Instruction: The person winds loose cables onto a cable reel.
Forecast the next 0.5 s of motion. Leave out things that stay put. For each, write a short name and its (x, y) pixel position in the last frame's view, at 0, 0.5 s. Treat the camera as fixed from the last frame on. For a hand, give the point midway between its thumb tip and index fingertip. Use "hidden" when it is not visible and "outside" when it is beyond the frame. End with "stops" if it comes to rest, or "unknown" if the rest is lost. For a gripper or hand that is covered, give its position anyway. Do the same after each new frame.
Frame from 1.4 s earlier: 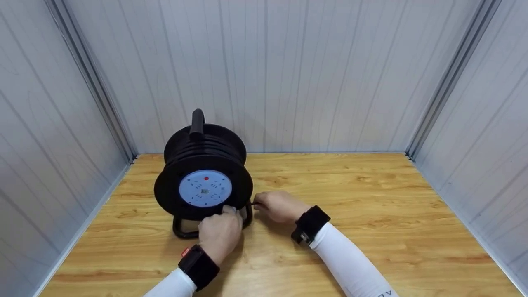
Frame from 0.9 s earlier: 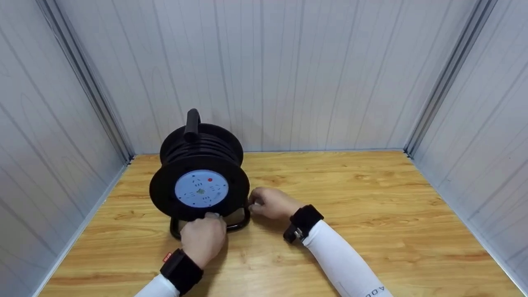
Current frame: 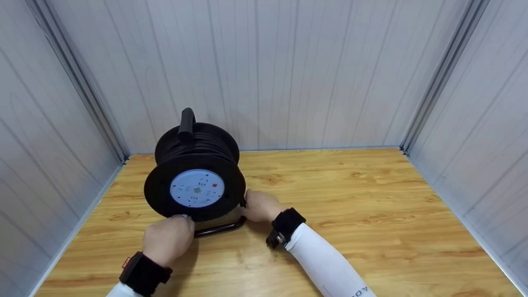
left hand: (183, 226) (156, 215)

